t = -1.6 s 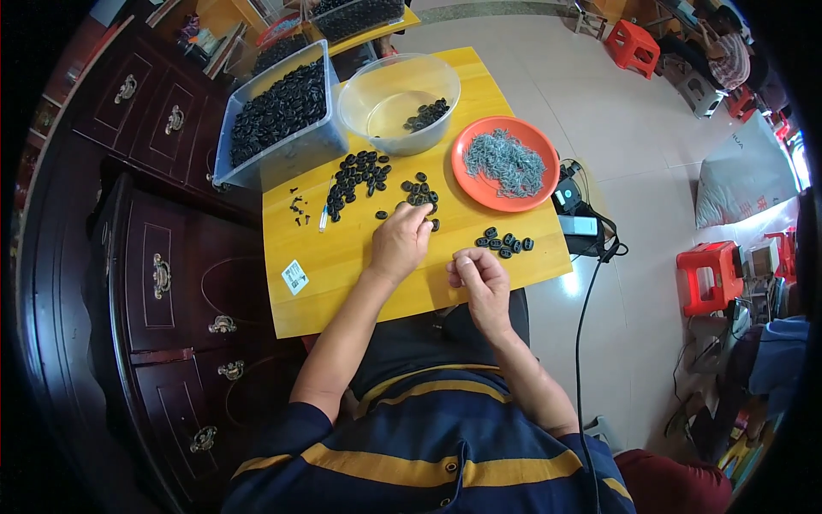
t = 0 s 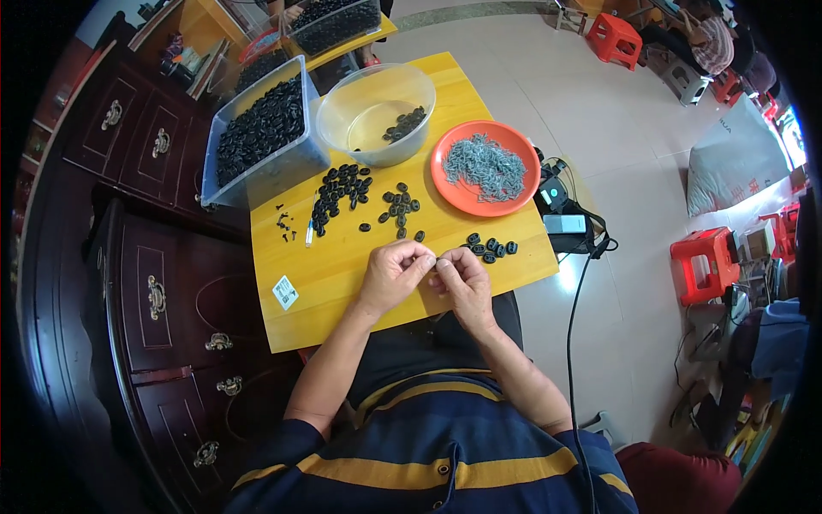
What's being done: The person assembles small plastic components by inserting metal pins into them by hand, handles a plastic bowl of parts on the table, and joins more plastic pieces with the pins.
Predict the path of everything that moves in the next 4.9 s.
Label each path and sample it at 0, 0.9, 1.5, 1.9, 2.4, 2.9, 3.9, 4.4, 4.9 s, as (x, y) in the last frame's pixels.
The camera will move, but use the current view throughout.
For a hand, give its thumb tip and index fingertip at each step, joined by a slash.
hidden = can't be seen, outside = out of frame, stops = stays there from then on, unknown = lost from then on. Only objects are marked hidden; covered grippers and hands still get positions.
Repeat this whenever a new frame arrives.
black oval plastic shell: (437, 261) (424, 274) (425, 273) (437, 264) (436, 266) (428, 266) (423, 263) (417, 266) (414, 264)
left hand: (430, 259)/(430, 261) (475, 200)/(468, 199) (463, 184)/(457, 182) (453, 207)/(451, 204) (424, 264)/(425, 252) (426, 273)/(425, 259) (416, 259)/(416, 268) (402, 251)/(408, 261) (406, 252)/(408, 257)
right hand: (440, 261)/(440, 263) (426, 274)/(426, 270) (427, 273)/(427, 270) (441, 261)/(439, 256) (443, 265)/(438, 265) (433, 263)/(431, 275) (426, 260)/(426, 266) (423, 261)/(423, 267) (415, 263)/(420, 263)

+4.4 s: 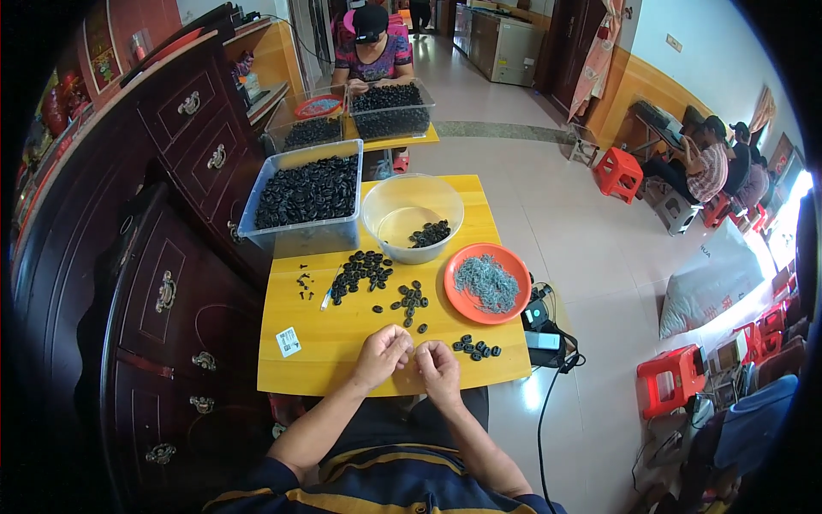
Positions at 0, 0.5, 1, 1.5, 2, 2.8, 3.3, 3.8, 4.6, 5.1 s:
black oval plastic shell: (415, 351) (413, 348) (412, 347) (415, 350) (419, 347) (416, 348) (422, 346) (428, 354) stops
left hand: (407, 336)/(409, 345) (408, 337)/(409, 342) (405, 341)/(407, 344) (407, 343)/(410, 346) (409, 344)/(411, 347) (408, 349)/(409, 349) (399, 336)/(404, 331) (458, 303)/(457, 296) (392, 306)/(392, 304) (369, 308)/(371, 300)

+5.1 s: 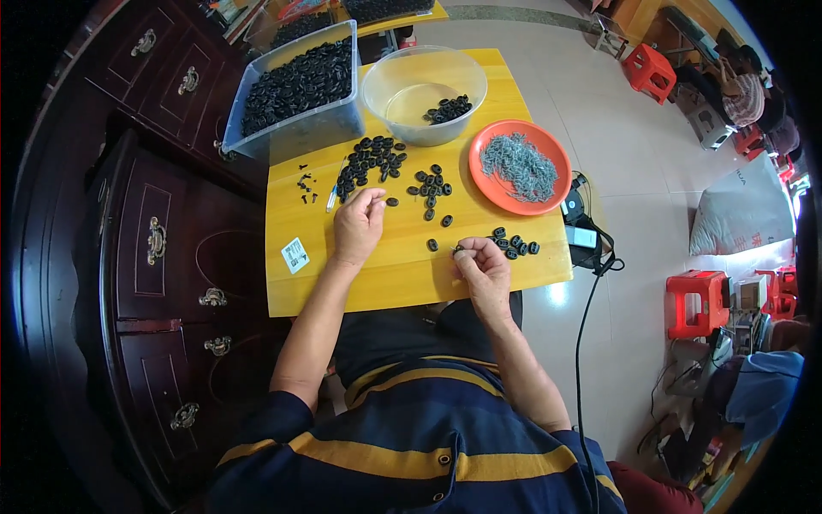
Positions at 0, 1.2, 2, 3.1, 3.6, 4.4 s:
left hand: (382, 203)/(383, 194) (402, 212)/(403, 205) (405, 207)/(402, 200) (432, 250)/(435, 243) (437, 258)/(440, 247) (432, 250)/(437, 242)

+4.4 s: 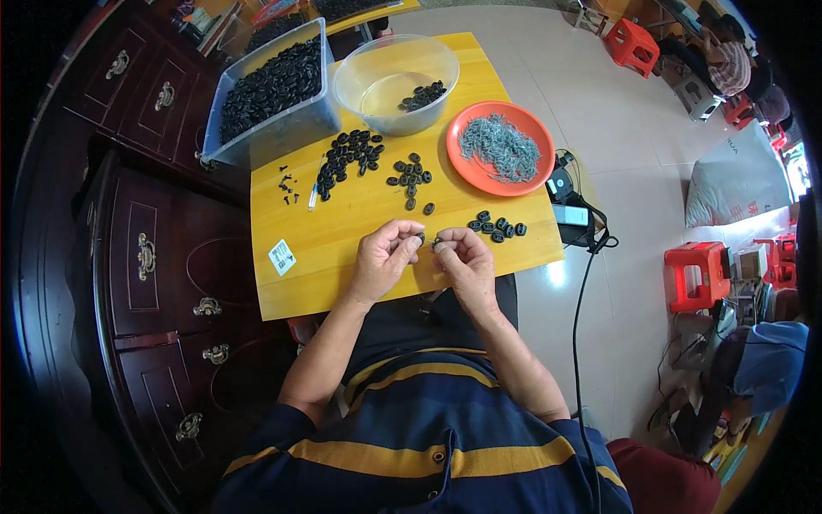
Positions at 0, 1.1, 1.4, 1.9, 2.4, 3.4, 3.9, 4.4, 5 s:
black oval plastic shell: (437, 242) (431, 243) (435, 241) (436, 242) (440, 245) (465, 241) (476, 239) stops
black oval plastic shell: (420, 238) (427, 242) (434, 241) (433, 243) (437, 245) hidden hidden hidden hidden
black oval plastic shell: hidden hidden hidden hidden hidden hidden (396, 212) (403, 225) (417, 236)
left hand: (416, 240)/(420, 231) (428, 248)/(432, 235) (440, 253)/(441, 223) (436, 251)/(440, 230) (439, 252)/(444, 237) (430, 216)/(435, 198) (393, 219)/(396, 208) (381, 222)/(378, 210) (403, 225)/(403, 219)
right hand: (440, 245)/(439, 238) (436, 245)/(430, 244) (443, 238)/(438, 240) (448, 237)/(439, 242) (451, 241)/(444, 247) (461, 251)/(459, 250) unknown

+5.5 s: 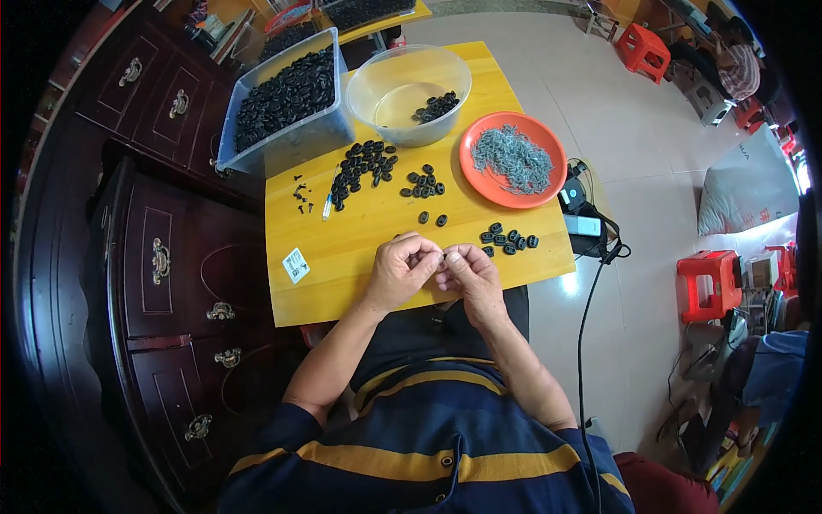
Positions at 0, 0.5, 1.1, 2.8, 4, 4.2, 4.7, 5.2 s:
black oval plastic shell: (443, 257) (441, 263) (443, 260) (441, 258) (446, 255) (449, 252) (473, 241) (468, 247)
left hand: (437, 255)/(438, 255) (408, 207)/(406, 204) (409, 207)/(404, 206) (430, 257)/(433, 244) (397, 243)/(395, 234) (408, 254)/(406, 248) (476, 301)/(478, 291) (469, 301)/(474, 294)
right hand: (455, 251)/(446, 255) (449, 258)/(445, 262) (448, 260)/(447, 257) (444, 261)/(443, 256) (450, 256)/(448, 250) (451, 255)/(450, 249) (477, 244)/(476, 237) (472, 248)/(473, 241)

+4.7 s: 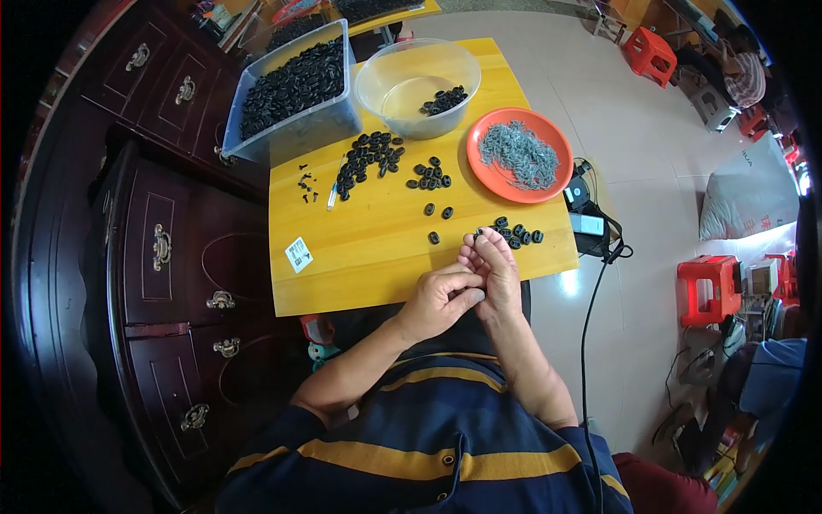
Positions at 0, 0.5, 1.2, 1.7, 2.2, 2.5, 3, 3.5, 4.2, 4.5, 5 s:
black oval plastic shell: (478, 234) (473, 240) (455, 249) (449, 250) (451, 249) (455, 251) (459, 250) (456, 261) (480, 247) (480, 247) hidden
black oval plastic shell: hidden hidden (441, 245) (444, 250) (449, 249) (454, 250) (458, 250) (456, 261) hidden hidden hidden
left hand: (480, 295)/(483, 284) (473, 294)/(478, 287) (438, 257)/(442, 235) (441, 261)/(448, 241) (451, 263)/(458, 234) (453, 257)/(459, 235) (458, 256)/(464, 238) (456, 267)/(461, 251) (447, 246)/(453, 227) (419, 226)/(422, 209) (409, 209)/(410, 188)
right hand: (482, 237)/(481, 230) (477, 241)/(478, 234) (460, 252)/(459, 244) (457, 253)/(455, 245) (459, 247)/(453, 246) (466, 247)/(459, 245) (471, 245)/(463, 249) (469, 258)/(464, 262) (482, 258)/(478, 259) (454, 269)/(454, 263) (463, 253)/(465, 244)

